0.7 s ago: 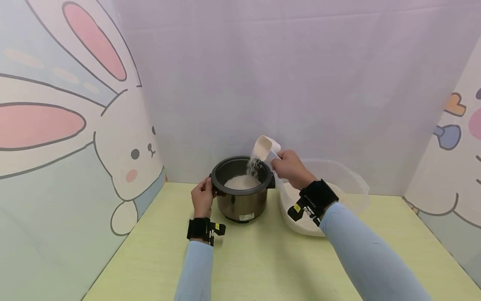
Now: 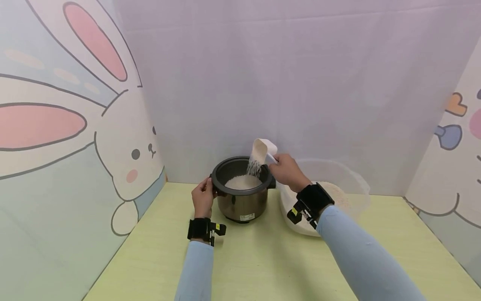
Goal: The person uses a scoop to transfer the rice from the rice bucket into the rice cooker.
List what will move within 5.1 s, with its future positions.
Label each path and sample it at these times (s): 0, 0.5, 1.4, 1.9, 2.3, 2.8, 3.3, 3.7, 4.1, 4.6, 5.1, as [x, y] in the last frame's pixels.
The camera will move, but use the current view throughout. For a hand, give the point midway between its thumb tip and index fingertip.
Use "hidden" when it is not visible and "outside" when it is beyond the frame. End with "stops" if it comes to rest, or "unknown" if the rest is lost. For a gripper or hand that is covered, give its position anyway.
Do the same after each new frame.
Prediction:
white plastic scoop with blue-grey handle: [265, 151] [267, 153] [253, 157] [246, 159] [245, 161] [242, 163] [262, 155] [294, 160] [311, 173] [313, 181] [321, 188]
right hand: [273, 168] [274, 169] [260, 172] [255, 173] [254, 175] [255, 179] [271, 169] [302, 173] [318, 188] [321, 196] [325, 202]

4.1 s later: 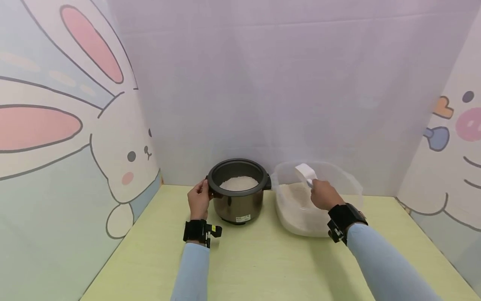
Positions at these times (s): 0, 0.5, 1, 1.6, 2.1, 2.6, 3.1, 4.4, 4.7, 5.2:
white plastic scoop with blue-grey handle: [306, 174] [308, 181] [316, 188] [308, 195] [303, 200] [300, 200] [297, 197] [297, 185] [300, 179] [307, 164]
right hand: [313, 188] [316, 196] [320, 202] [318, 204] [316, 204] [311, 207] [307, 204] [310, 188] [312, 185] [317, 170]

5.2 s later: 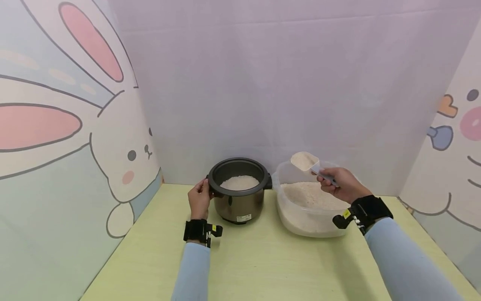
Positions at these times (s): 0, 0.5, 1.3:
white plastic scoop with blue-grey handle: [308, 164] [292, 149] [270, 152]
right hand: [319, 170] [303, 156] [284, 164]

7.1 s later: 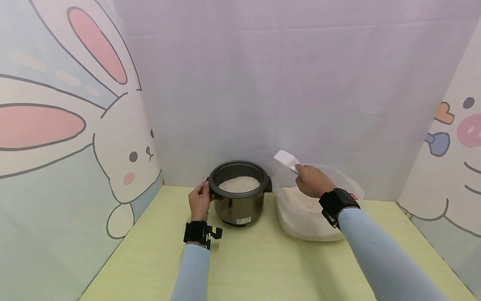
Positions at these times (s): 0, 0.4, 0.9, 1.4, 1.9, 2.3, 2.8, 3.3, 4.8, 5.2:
white plastic scoop with blue-grey handle: [287, 161] [295, 177] [292, 189] [293, 196] [293, 197] [293, 200] [293, 202] [294, 201] [292, 188] [293, 184]
right hand: [298, 172] [306, 188] [304, 199] [309, 206] [309, 207] [308, 206] [307, 208] [301, 205] [303, 194] [304, 190]

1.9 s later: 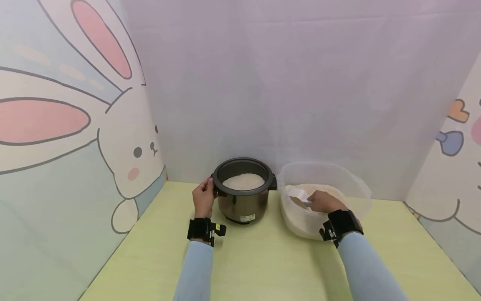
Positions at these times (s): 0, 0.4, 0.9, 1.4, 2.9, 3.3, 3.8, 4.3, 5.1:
white plastic scoop with blue-grey handle: [298, 196] [298, 198] [298, 200] [299, 200] [297, 187] [299, 182] [305, 176] [312, 169] [296, 154]
right hand: [314, 206] [313, 205] [312, 207] [306, 204] [308, 193] [310, 189] [317, 182] [323, 176] [306, 160]

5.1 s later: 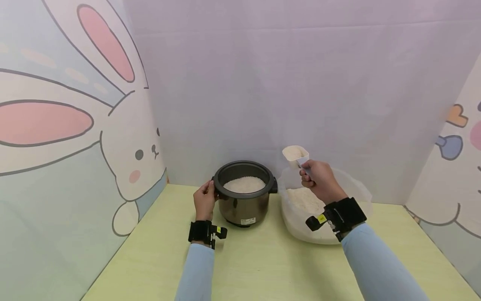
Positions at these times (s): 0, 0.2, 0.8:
white plastic scoop with blue-grey handle: [297, 156] [287, 154] [269, 151]
right hand: [307, 163] [296, 163] [275, 160]

